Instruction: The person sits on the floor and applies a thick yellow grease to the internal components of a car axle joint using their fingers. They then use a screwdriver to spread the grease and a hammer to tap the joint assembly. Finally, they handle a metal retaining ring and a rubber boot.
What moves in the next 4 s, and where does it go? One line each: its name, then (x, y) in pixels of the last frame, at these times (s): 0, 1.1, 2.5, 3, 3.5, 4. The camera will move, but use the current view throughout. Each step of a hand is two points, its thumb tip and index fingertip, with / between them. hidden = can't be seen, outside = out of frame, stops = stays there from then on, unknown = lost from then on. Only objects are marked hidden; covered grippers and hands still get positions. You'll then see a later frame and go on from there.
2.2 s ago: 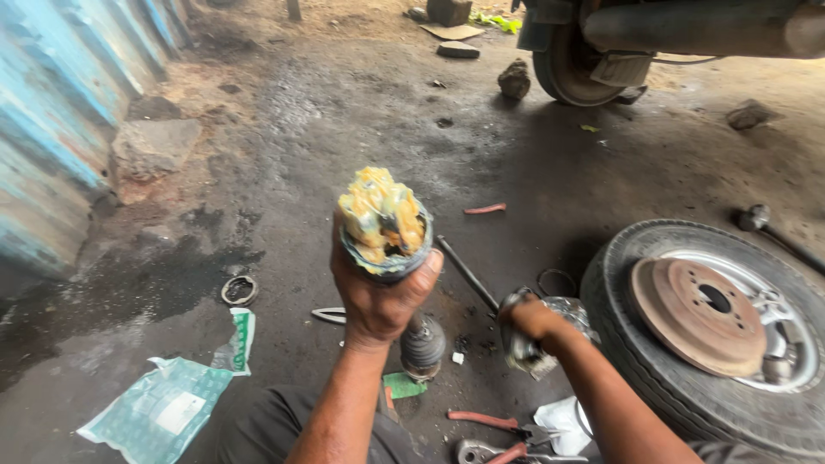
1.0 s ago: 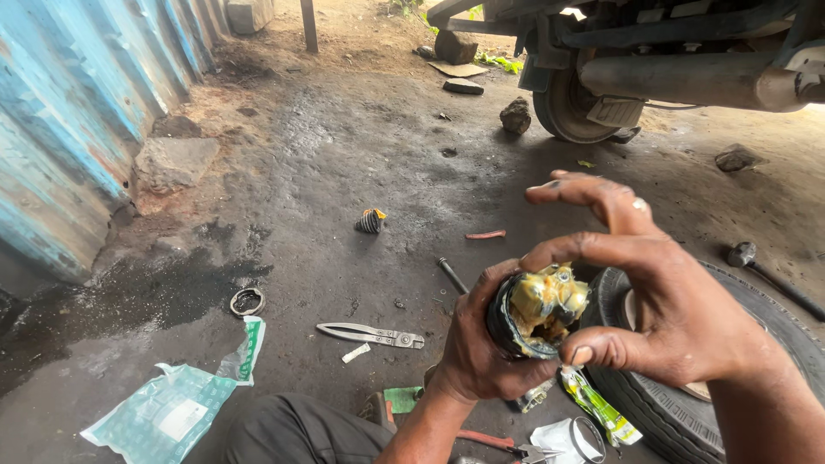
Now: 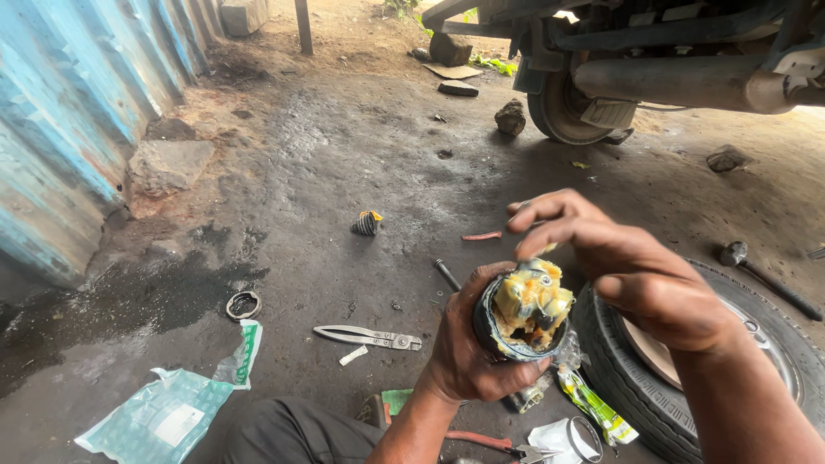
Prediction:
axle shaft with greasy tripod joint and rubber boot: (523, 313) (497, 269) (504, 247) stops
left hand: (539, 362)/(527, 273) (532, 300)/(490, 234) (542, 276)/(506, 219) (549, 269)/(504, 211) (544, 267)/(500, 211) (539, 279)/(506, 216)
right hand: (602, 301)/(531, 260) (510, 294)/(519, 227) (526, 252)/(503, 202) (546, 268)/(521, 206) (560, 268)/(510, 206) (536, 271)/(479, 236)

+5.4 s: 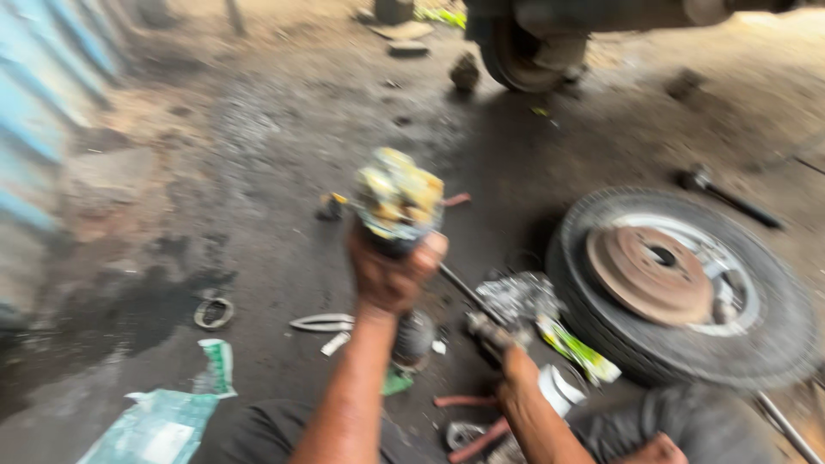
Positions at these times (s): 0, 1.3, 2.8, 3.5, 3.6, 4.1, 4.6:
axle shaft with greasy tripod joint and rubber boot: (397, 209) (488, 233) (451, 306) (395, 276) (389, 277) (365, 294) (367, 299)
greasy metal roller ring: hidden hidden (494, 322) (460, 296) (508, 286) (645, 326) (520, 300)
left hand: (434, 237)/(407, 192) (526, 275)/(478, 203) (481, 338)/(434, 262) (435, 295)/(387, 239) (426, 291)/(385, 241) (411, 302)/(373, 259) (410, 313)/(370, 262)
right hand: (512, 346)/(512, 342) (476, 322)/(543, 135) (474, 354)/(494, 302) (451, 309)/(474, 282) (498, 303)/(521, 270) (624, 331)/(632, 291) (531, 307)/(520, 266)

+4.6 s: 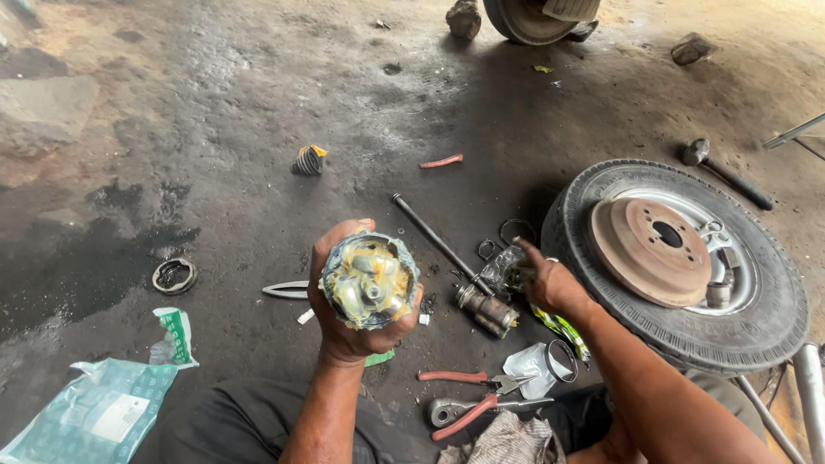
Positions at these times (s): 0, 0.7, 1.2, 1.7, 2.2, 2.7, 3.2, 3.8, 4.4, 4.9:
axle shaft with greasy tripod joint and rubber boot: (369, 281) (424, 284) (404, 279) (384, 271) (379, 268) (412, 265) (422, 278) (428, 304) (421, 300) (408, 267)
greasy metal roller ring: hidden hidden (428, 268) (470, 198) (520, 267) hidden hidden hidden hidden hidden
greasy metal roller ring: hidden hidden hidden hidden hidden hidden (442, 294) (436, 304) (430, 315) (442, 264)
left hand: (420, 298)/(373, 236) (443, 327)/(425, 234) (412, 329)/(399, 226) (400, 313)/(390, 224) (402, 306)/(387, 222) (437, 302)/(403, 214) (469, 309)/(440, 230) (481, 332)/(454, 252) (473, 328)/(443, 242) (456, 322)/(431, 234)
right hand: (530, 282)/(520, 238) (484, 309)/(443, 257) (444, 303)/(389, 235) (484, 214)/(473, 157) (523, 265)/(518, 233) (474, 278)/(463, 215) (435, 314)/(393, 236) (445, 338)/(427, 291) (472, 334)/(412, 288) (466, 324)/(393, 285)

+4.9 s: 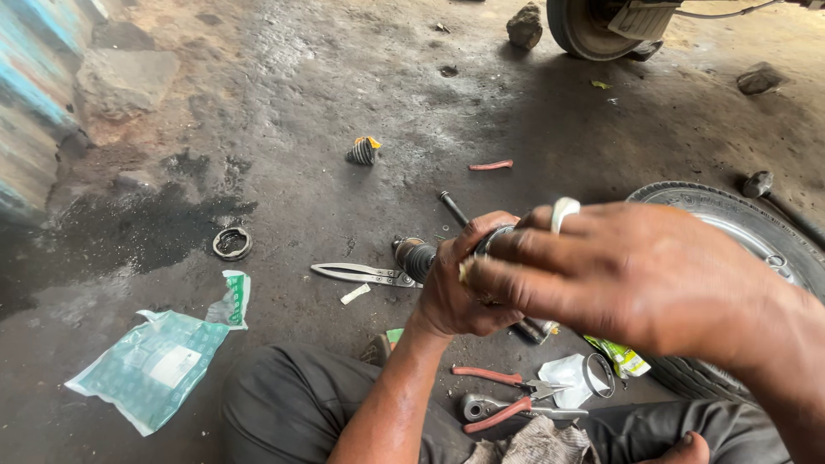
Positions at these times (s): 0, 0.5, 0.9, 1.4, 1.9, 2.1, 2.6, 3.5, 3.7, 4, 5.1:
axle shaft with greasy tripod joint and rubber boot: (487, 251) (487, 253) (501, 257) (444, 240) (431, 240) (433, 243) (428, 247) (427, 242) (451, 231) (449, 192) (438, 221)
red-handled circlip pliers: (513, 392) (513, 392) (513, 392) (513, 392) (513, 392) (513, 392) (513, 392) (513, 392) (513, 392) (513, 392) (529, 386)
dirty grey rag: (535, 445) (535, 445) (535, 445) (535, 445) (535, 445) (535, 445) (535, 445) (524, 449) hidden hidden (527, 338)
greasy metal roller ring: (525, 251) (539, 208) (549, 175) (554, 280) (568, 283) hidden hidden hidden hidden hidden hidden
left hand: (531, 308)/(511, 224) (546, 310)/(527, 232) (522, 301)/(497, 208) (488, 263)/(465, 222) (476, 266)/(452, 212) (475, 268)/(450, 207) (475, 269)/(455, 219) (476, 267)/(448, 211) (497, 286)/(437, 183) (486, 256)/(434, 156) (488, 237)/(430, 179)
right hand: (550, 308)/(487, 261) (549, 302)/(476, 260) (566, 201)/(558, 114) (569, 283)/(553, 240) (578, 280)/(556, 257) (575, 272)/(557, 237) (543, 266)/(518, 260) (550, 432)/(547, 410) (537, 435)/(533, 420) (539, 447)/(532, 436) (571, 377)/(544, 365)

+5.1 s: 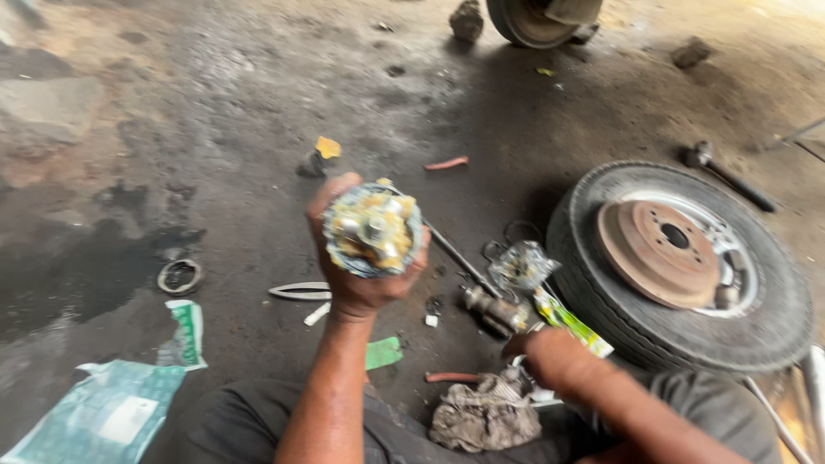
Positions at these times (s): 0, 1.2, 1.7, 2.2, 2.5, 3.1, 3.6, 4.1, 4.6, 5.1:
axle shaft with greasy tripod joint and rubber boot: (373, 229) (414, 271) (418, 275) (418, 271) (408, 267) (424, 272) (430, 272) (427, 271) (424, 267) (434, 271)
red-handled circlip pliers: (496, 376) (666, 259) (501, 266) (508, 302) (497, 323) (656, 264) (589, 221) (569, 226) (566, 236) (613, 240)
left hand: (426, 240)/(358, 187) (444, 316)/(403, 215) (451, 320)/(413, 219) (450, 314)/(409, 222) (441, 305)/(395, 215) (452, 320)/(415, 223) (459, 317)/(423, 223) (457, 315)/(421, 221) (456, 313)/(420, 218) (462, 316)/(427, 222)
right hand: (536, 362)/(510, 353) (609, 321)/(592, 275) (495, 302)/(457, 276) (529, 343)/(472, 275) (508, 344)/(484, 295) (723, 188)/(733, 184) (701, 220)/(651, 82) (657, 250)/(608, 86) (600, 253)/(564, 124) (717, 155)/(652, 113)

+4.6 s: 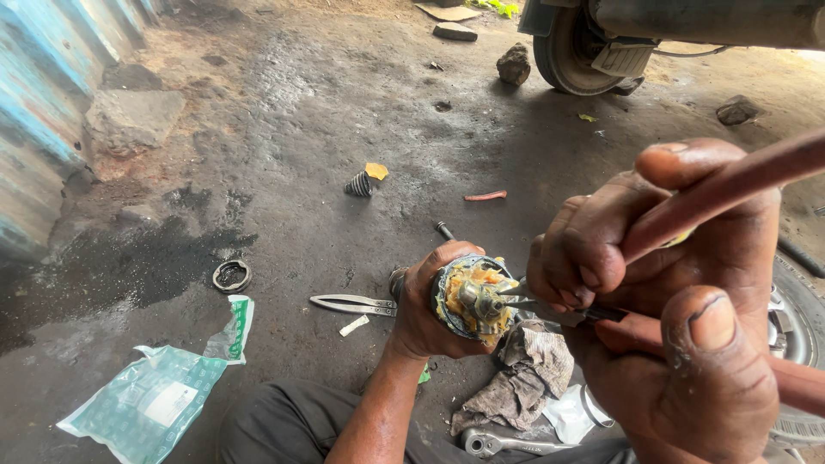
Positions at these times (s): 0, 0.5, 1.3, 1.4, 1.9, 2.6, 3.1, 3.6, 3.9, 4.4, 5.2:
axle shaft with greasy tripod joint and rubber boot: (474, 298) (485, 302) (454, 300) (438, 298) (380, 274) (406, 280) (437, 255) (416, 248) (439, 258) (449, 245) (453, 219)
red-handled circlip pliers: (638, 284) (677, 293) (599, 277) (549, 266) (518, 265) (527, 269) stops
dirty grey rag: (521, 380) (521, 380) (521, 380) (521, 380) (521, 380) (495, 439) (483, 454) (484, 431) (501, 411) stops
left hand: (503, 346)/(475, 251) (509, 350)/(481, 255) (495, 335)/(468, 258) (484, 321)/(456, 257) (435, 284)/(400, 224) (464, 297)/(421, 231) (478, 286)/(427, 227) (446, 270)/(412, 218) (469, 281)/(446, 232) (475, 274)/(419, 220) (467, 245)/(433, 196)
right hand: (703, 303)/(652, 186) (798, 226)/(730, 180) (618, 254)/(626, 263) (583, 244)/(549, 253) (545, 243)/(522, 258) outside/(468, 446) (539, 456)/(533, 447) (529, 427)/(524, 405) (509, 346)/(529, 258) (407, 274)/(434, 204) (427, 243)/(444, 179)

